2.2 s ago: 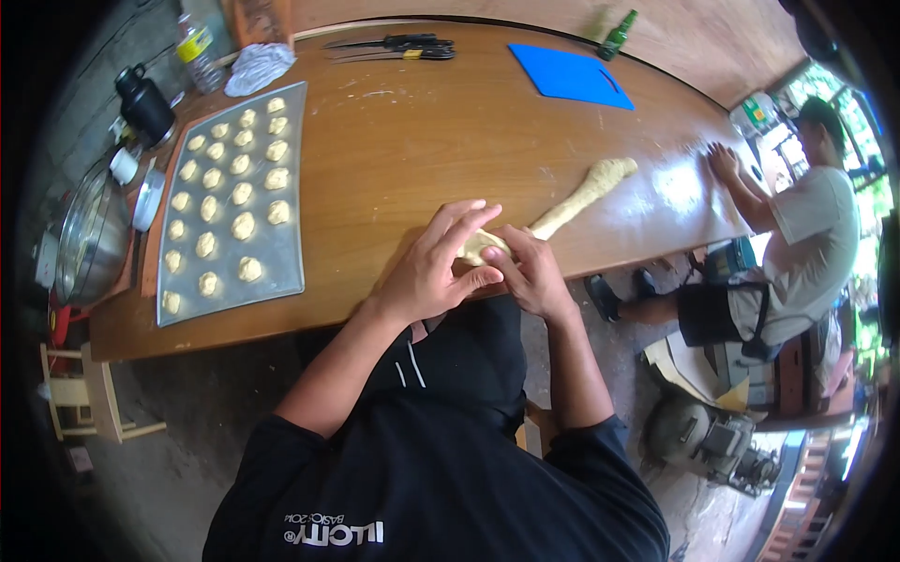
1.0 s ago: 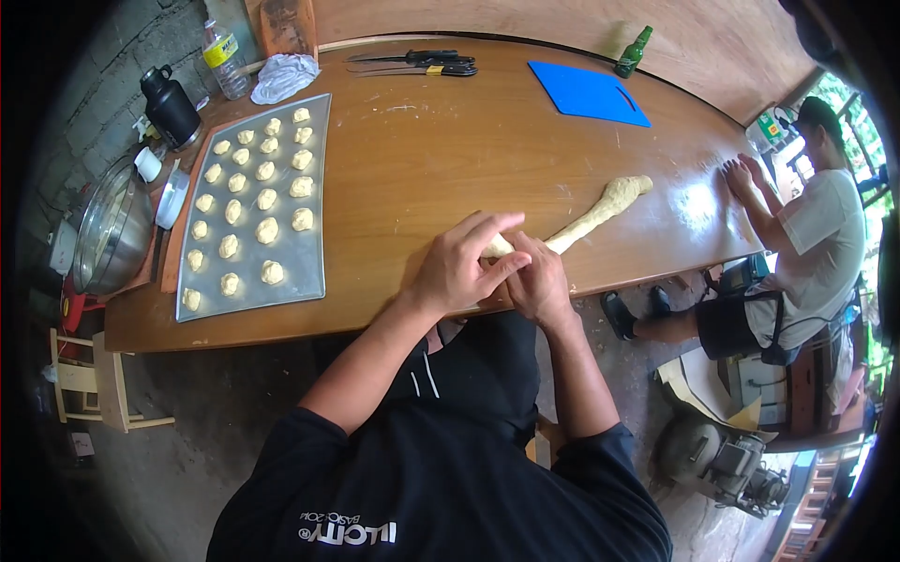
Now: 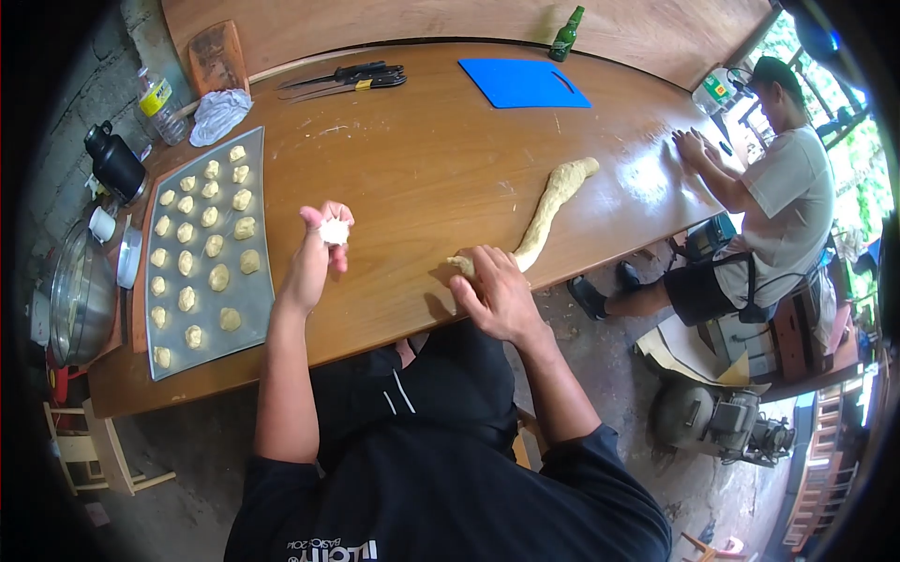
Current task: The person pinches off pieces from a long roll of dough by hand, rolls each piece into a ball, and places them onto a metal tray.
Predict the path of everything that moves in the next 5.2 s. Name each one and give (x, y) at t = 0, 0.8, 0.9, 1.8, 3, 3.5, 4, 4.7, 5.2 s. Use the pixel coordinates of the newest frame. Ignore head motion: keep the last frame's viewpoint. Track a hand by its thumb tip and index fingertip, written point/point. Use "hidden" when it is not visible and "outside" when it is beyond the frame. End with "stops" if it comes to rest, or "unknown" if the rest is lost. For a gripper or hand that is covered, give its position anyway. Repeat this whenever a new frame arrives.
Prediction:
long dough roll: (534, 239) (531, 234) (531, 235) (532, 227) (529, 229) (529, 228) (514, 228) stops
small dough ball: (333, 232) (356, 250) (363, 258) (364, 278) (356, 274) (326, 286) (312, 317) (250, 319) (257, 302)
left hand: (307, 200)/(348, 231) (358, 247)/(364, 235) (365, 248)/(373, 236) (353, 244)/(375, 266) (351, 271)/(365, 254) (292, 267)/(328, 271) (313, 315)/(325, 308) (245, 318)/(238, 297) (251, 310)/(242, 292)
right hand: (462, 271)/(467, 261) (442, 275)/(452, 273) (443, 276)/(452, 269) (467, 273)/(476, 261) (476, 263)/(478, 261) (484, 262)/(479, 262) (471, 248)/(467, 259) stops

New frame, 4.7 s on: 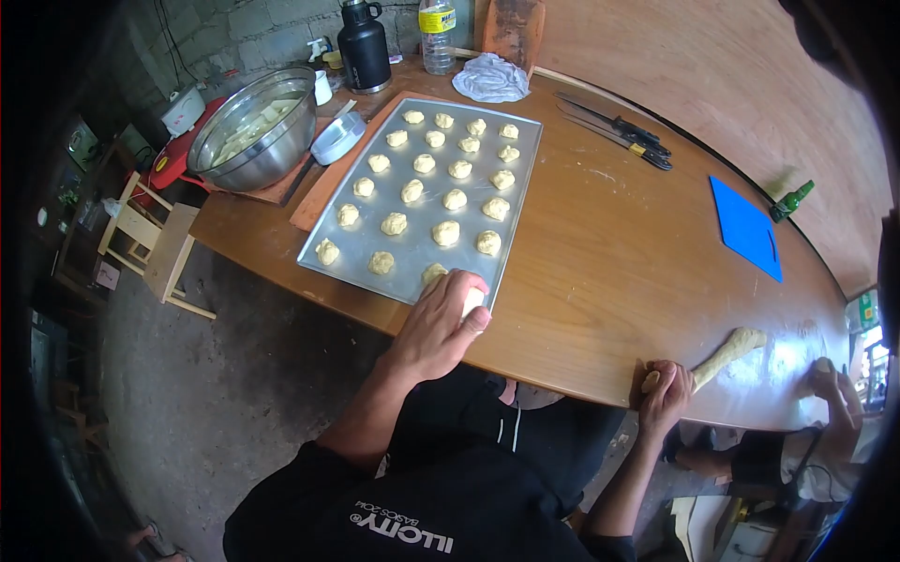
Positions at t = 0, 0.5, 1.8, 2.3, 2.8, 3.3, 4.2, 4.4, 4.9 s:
long dough roll: (706, 370) (707, 370) (720, 367) (708, 381) (711, 391) (714, 390) (689, 380) stops
left hand: (482, 301)/(485, 277) (481, 293)/(486, 273) (661, 371)/(677, 348) (637, 384)/(653, 354) (631, 363)/(629, 364) (625, 360)/(631, 362) (605, 379)/(605, 361) (607, 379)/(614, 367) (606, 389)/(632, 373)
right hand: (672, 362)/(657, 370) (672, 364)/(658, 371) (684, 341)/(691, 343) (647, 364)/(637, 369) (668, 383)/(650, 403) (656, 403)/(650, 406) (635, 388)/(647, 364) (614, 384)/(625, 360) (619, 384)/(608, 384)

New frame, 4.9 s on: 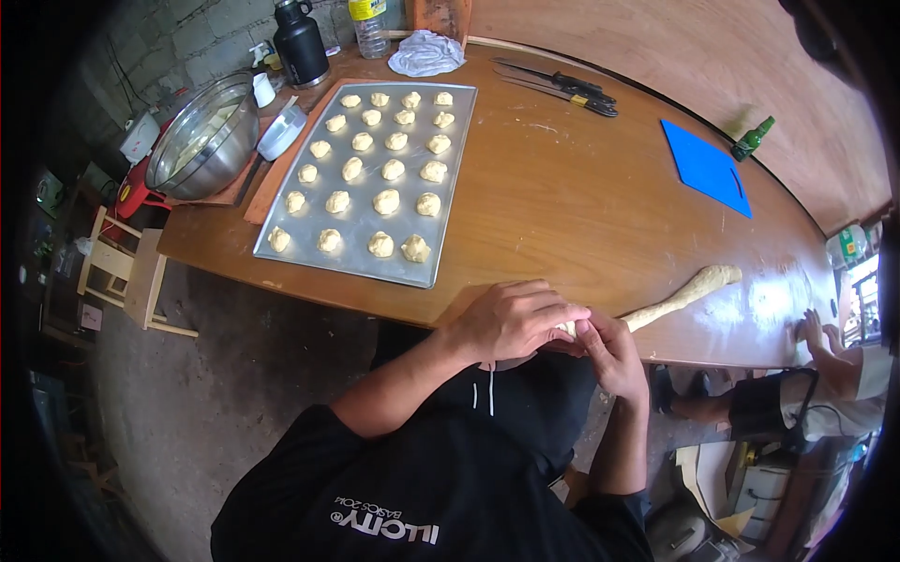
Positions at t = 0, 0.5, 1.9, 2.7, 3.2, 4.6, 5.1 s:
long dough roll: (647, 315) (653, 314) (657, 314) (666, 307) (669, 307) (662, 306) (672, 304)
small dough ball: hidden hidden hidden (535, 202) (477, 240) (548, 270) (543, 273)
left hand: (563, 332)/(586, 310) (575, 339)/(584, 290) (605, 358)/(607, 314) (538, 212)/(534, 208) (484, 206)/(507, 209) (564, 249)/(574, 219) (548, 248)/(563, 233)
right hand: (576, 325)/(567, 328) (579, 320)/(580, 314) (600, 322)/(587, 338) (605, 344)/(601, 367) (585, 285)/(583, 281) (563, 285)/(566, 254) (565, 291)/(553, 249)

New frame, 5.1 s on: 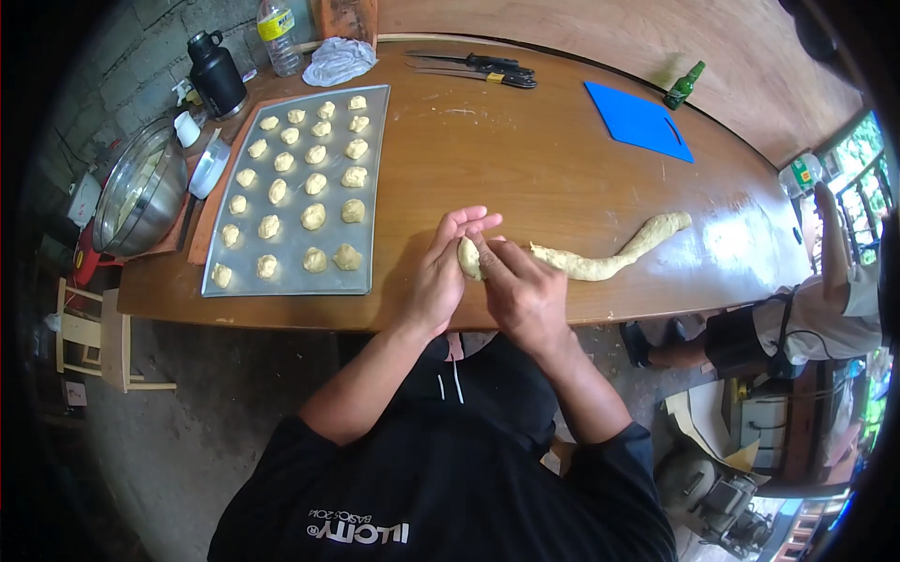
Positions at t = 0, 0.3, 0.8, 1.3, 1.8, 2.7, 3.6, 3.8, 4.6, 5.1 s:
small dough ball: (470, 257) (474, 256) (497, 256) (489, 257) (493, 264) (473, 264) (464, 271) (474, 271) (471, 276) (445, 277)
left hand: (470, 231)/(485, 213) (466, 230)/(482, 220) (496, 277)/(500, 230) (488, 267)/(492, 239) (494, 268)/(494, 247) (471, 267)/(468, 244) (465, 268)/(473, 258) (473, 276)/(480, 260) (476, 283)/(478, 271) (462, 281)/(456, 270)
right hand: (497, 270)/(474, 231) (498, 269)/(479, 234) (493, 265)/(482, 256) (521, 247)/(495, 240) (499, 258)/(502, 236) (479, 289)/(485, 250) (478, 285)/(478, 253) (487, 276)/(488, 255) (485, 284)/(488, 260) (530, 247)/(530, 238)

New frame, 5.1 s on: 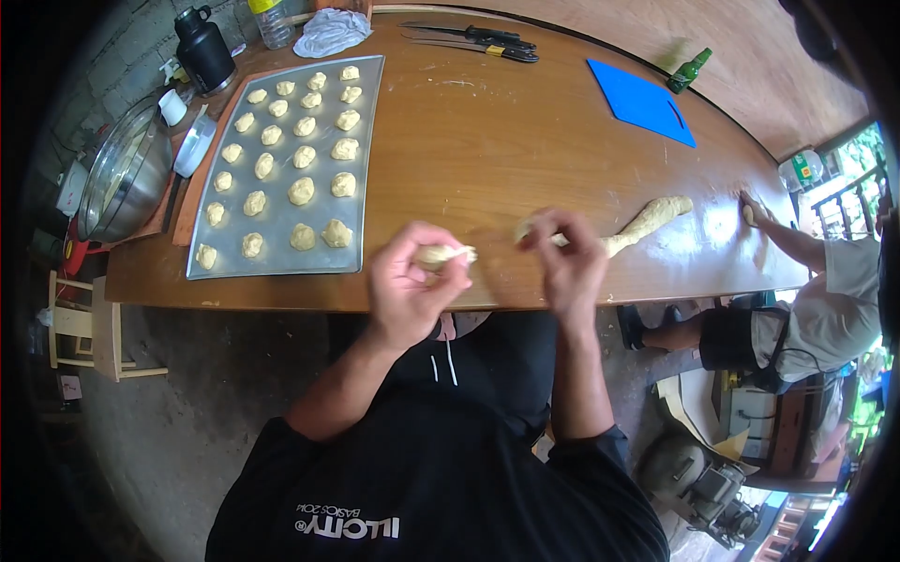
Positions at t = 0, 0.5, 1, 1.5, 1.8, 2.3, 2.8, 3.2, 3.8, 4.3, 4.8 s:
long dough roll: (615, 243) (614, 243) (617, 238) (581, 246) (581, 246) (581, 246) (609, 242) (633, 229) (627, 204) (647, 266) (591, 220)
small dough ball: (442, 256) (424, 239) (425, 234) (421, 238) (419, 240) (233, 202) (251, 151) stops
left hand: (460, 260)/(454, 248) (431, 250)/(433, 224) (430, 244)/(422, 218) (456, 291)/(451, 227) (414, 250)/(405, 222) (229, 207)/(225, 184) (239, 150)/(246, 133) (282, 148)/(279, 122) (539, 254)/(540, 232) (554, 268)/(569, 225) (464, 231)/(457, 220)
right hand: (532, 224)/(533, 216) (543, 243)/(545, 232) (557, 241)/(560, 217) (459, 252)/(462, 235) (459, 241)/(435, 226) (618, 238)/(606, 223) (616, 243)/(611, 231) (567, 249)/(581, 234) (582, 246)/(593, 222) (623, 262)/(627, 233) (496, 248)/(502, 213)

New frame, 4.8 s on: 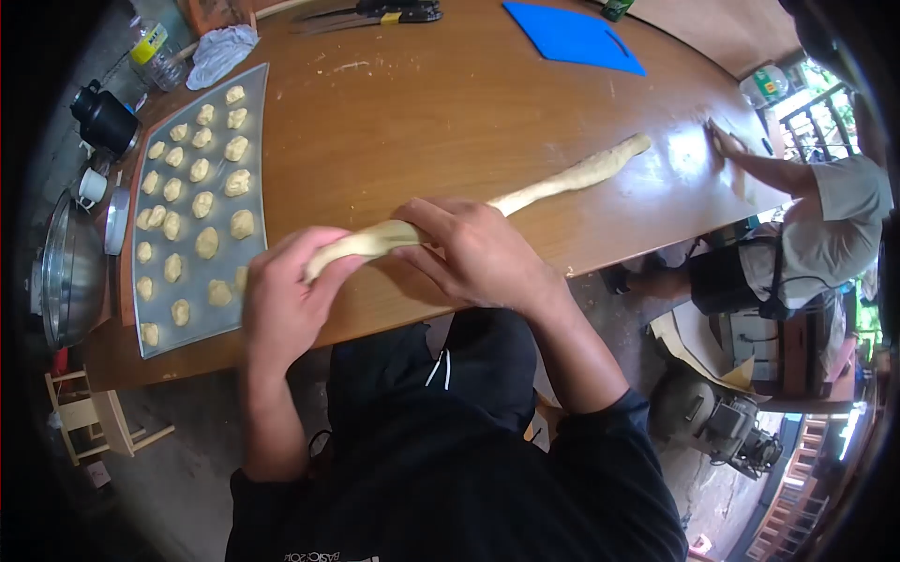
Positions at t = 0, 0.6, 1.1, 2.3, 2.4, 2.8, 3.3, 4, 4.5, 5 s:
long dough roll: (503, 207) (527, 304) (583, 345) (500, 211) (502, 211) (531, 211) (518, 218) (537, 220) (538, 213) (489, 225)
left hand: (353, 255)/(345, 242) (401, 227)/(406, 175) (424, 282)/(449, 237) (418, 237)/(415, 208) (413, 249)/(403, 192) (422, 246)/(415, 213) (440, 260)/(420, 177) (438, 198)/(422, 207) (434, 191)/(437, 200) (412, 178)/(381, 201)
right hand: (399, 263)/(397, 217) (415, 253)/(425, 209) (427, 261)/(436, 242) (427, 232)/(436, 202) (436, 225)/(441, 213) (430, 236)/(432, 231) (424, 242)/(425, 232) (446, 229)/(439, 244) (428, 245)/(442, 224) (445, 261)/(448, 243)

